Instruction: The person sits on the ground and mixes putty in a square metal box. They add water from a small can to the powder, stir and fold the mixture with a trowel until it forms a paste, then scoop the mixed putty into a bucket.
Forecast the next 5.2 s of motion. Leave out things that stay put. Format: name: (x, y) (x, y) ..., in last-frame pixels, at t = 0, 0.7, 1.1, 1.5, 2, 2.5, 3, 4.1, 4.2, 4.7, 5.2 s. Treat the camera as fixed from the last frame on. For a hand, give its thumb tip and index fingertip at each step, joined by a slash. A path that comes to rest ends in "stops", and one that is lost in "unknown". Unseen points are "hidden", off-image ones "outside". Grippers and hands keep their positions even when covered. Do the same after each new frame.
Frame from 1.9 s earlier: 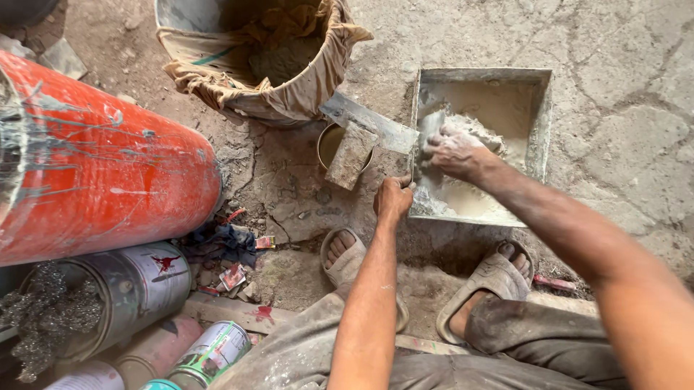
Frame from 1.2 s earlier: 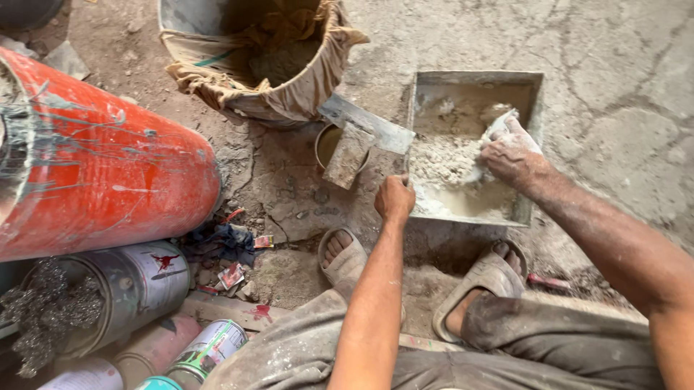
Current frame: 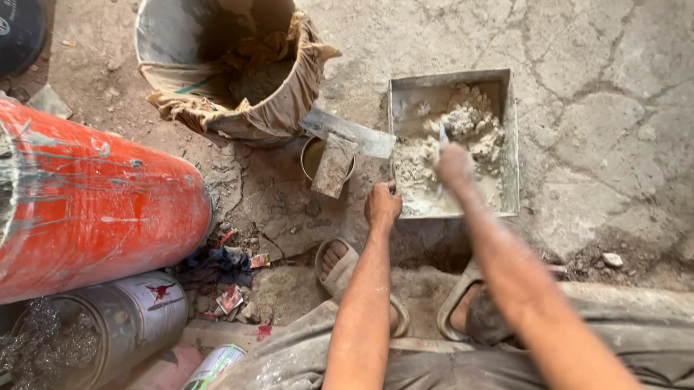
flat metal putty trowel: (444, 141) (479, 124) (464, 137) (471, 117) (448, 91) (462, 107) (439, 132) (444, 154) (461, 148) (448, 191) (465, 129)
left hand: (401, 193)/(395, 179) (403, 191)/(400, 182) (405, 193)/(400, 183) (405, 192)/(400, 182) (407, 193)/(402, 185) (408, 196)/(404, 190) (408, 195)/(404, 184) (402, 191)/(401, 179) (402, 191)/(399, 185) (356, 177)/(318, 155) (339, 183)/(306, 161)
right hand: (438, 150)/(438, 145) (481, 123)/(478, 127) (466, 141)/(463, 143) (461, 128)/(463, 127) (466, 98)/(467, 113) (469, 107)/(469, 118) (474, 132)/(454, 133) (465, 167)/(455, 164) (477, 161)/(472, 158) (456, 179)/(458, 174) (467, 120)/(472, 105)

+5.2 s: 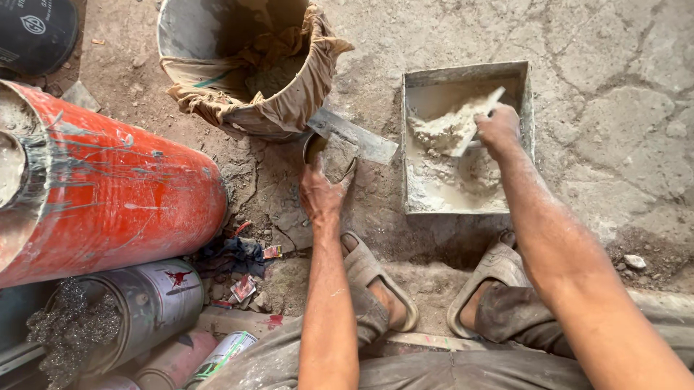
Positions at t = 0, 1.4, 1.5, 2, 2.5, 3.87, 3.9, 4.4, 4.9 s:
square metal mixing box: (467, 139) (467, 139) (467, 139) (467, 139) (460, 146) (479, 154) (479, 154) (492, 148) (484, 151)
flat metal putty trowel: (478, 121) (449, 176) (459, 164) (475, 195) (488, 208) (472, 72) (470, 73) (509, 83) (551, 155)
left hand: (349, 175)/(317, 152) (362, 180)/(320, 141) (349, 178)/(318, 142) (411, 132)/(402, 93) (459, 74)/(468, 53) (463, 207)/(462, 214) (462, 205)/(461, 212) (429, 161)/(409, 150) (426, 174)/(421, 175)
right hand: (480, 112)/(486, 97) (463, 173)/(457, 179) (462, 173)/(461, 179) (478, 195)/(486, 192) (480, 202)/(497, 213) (482, 74)/(483, 71) (482, 78)/(482, 72) (520, 96)/(521, 93) (567, 151)/(571, 147)

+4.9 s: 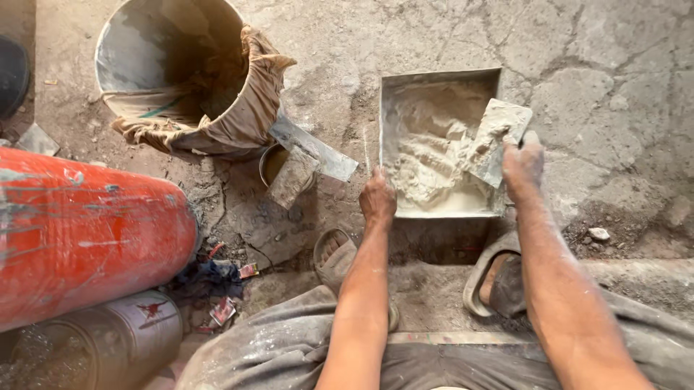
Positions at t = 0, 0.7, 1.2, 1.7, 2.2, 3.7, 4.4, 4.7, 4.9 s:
square metal mixing box: (440, 144) (428, 156) (426, 155) (422, 153) (420, 153) (425, 155) stops
flat metal putty trowel: (496, 141) (470, 168) (484, 163) (465, 151) (457, 147) (460, 116) (425, 129) (409, 96) (409, 112)
left hand: (385, 173)/(381, 174) (382, 195)/(382, 202) (382, 188)/(377, 187) (379, 194)/(370, 185) (369, 185)/(372, 193) (371, 186)/(372, 190) stops
right hand: (509, 136)/(513, 131) (461, 161)/(463, 161) (485, 163)/(487, 170) (449, 161)/(456, 154) (461, 146)/(458, 142) (463, 122)/(465, 127) (446, 123)/(444, 129) (421, 100)/(420, 97) (429, 136)/(427, 124)

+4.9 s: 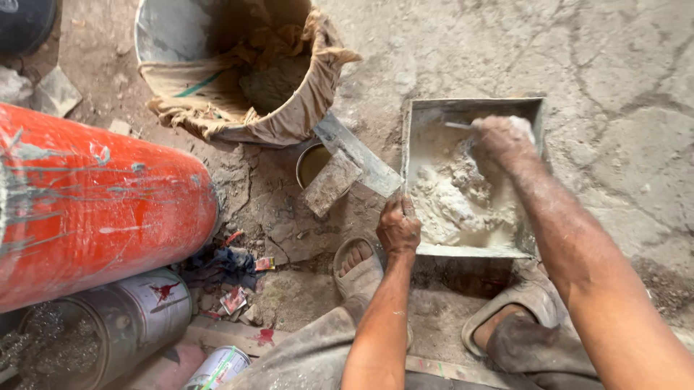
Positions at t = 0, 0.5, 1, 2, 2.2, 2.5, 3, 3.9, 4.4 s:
flat metal putty trowel: (462, 127) (521, 165) (513, 190) (475, 134) (459, 146) (450, 172) (481, 174) (465, 187) (452, 120)
right hand: (479, 158)/(480, 143) (518, 179)/(520, 186) (508, 194)/(516, 201) (483, 150)/(482, 149) (462, 176)/(469, 176) (464, 200)/(462, 196) (503, 182)/(495, 184) (475, 199)/(474, 193) (485, 119)/(483, 125)

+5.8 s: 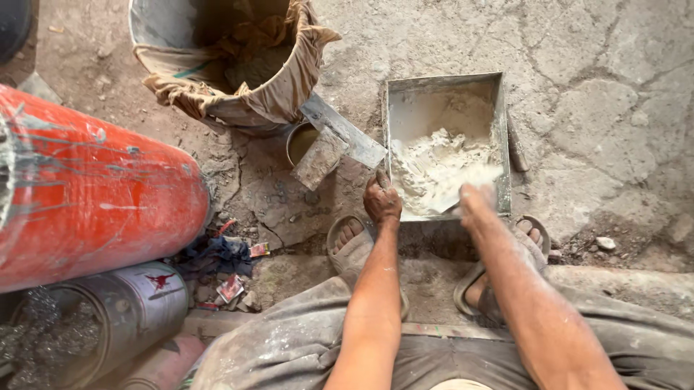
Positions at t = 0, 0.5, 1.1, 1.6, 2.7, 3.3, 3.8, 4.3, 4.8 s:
flat metal putty trowel: (468, 190) (435, 169) (421, 136) (424, 176) (448, 142) (493, 153) (451, 189) (442, 112) (447, 115)
left hand: (379, 170)/(385, 178) (377, 171)/(389, 187) (381, 175)/(388, 187) (383, 173)/(387, 185) (392, 168)/(393, 181) stops
right hand: (460, 180)/(455, 177) (421, 146)/(417, 144) (432, 141)/(433, 133) (435, 197)/(432, 186) (458, 152)/(446, 145) (481, 181)/(489, 171) (451, 178)/(455, 173) (458, 136)/(452, 132) (469, 121)/(458, 126)

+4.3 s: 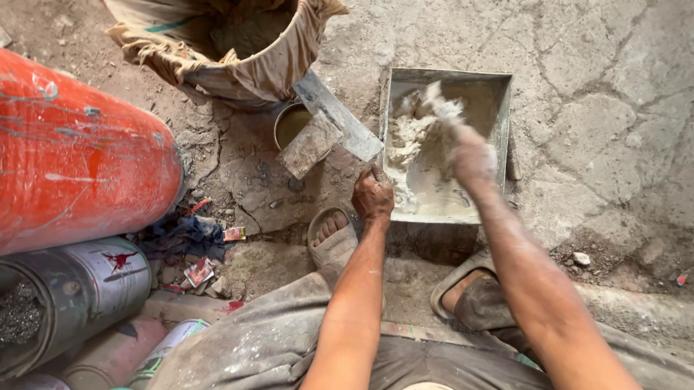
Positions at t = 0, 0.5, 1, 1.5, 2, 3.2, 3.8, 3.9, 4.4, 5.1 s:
flat metal putty trowel: (442, 108) (447, 112) (464, 134) (406, 108) (450, 119) (418, 212) (448, 109) (440, 113) (412, 158) (448, 112)
left hand: (376, 165)/(380, 175) (381, 164)/(380, 175) (379, 164)/(382, 176) (377, 169)/(382, 182) (373, 164)/(381, 183) (387, 179)/(383, 169) stops
right hand: (455, 137)/(449, 131) (469, 122)/(456, 126) (468, 134)/(470, 136) (422, 104)/(407, 104) (456, 154)/(437, 155) (411, 184)/(408, 182) (444, 124)/(447, 103) (438, 132)/(434, 121) (420, 179)/(414, 180) (446, 127)/(449, 130)

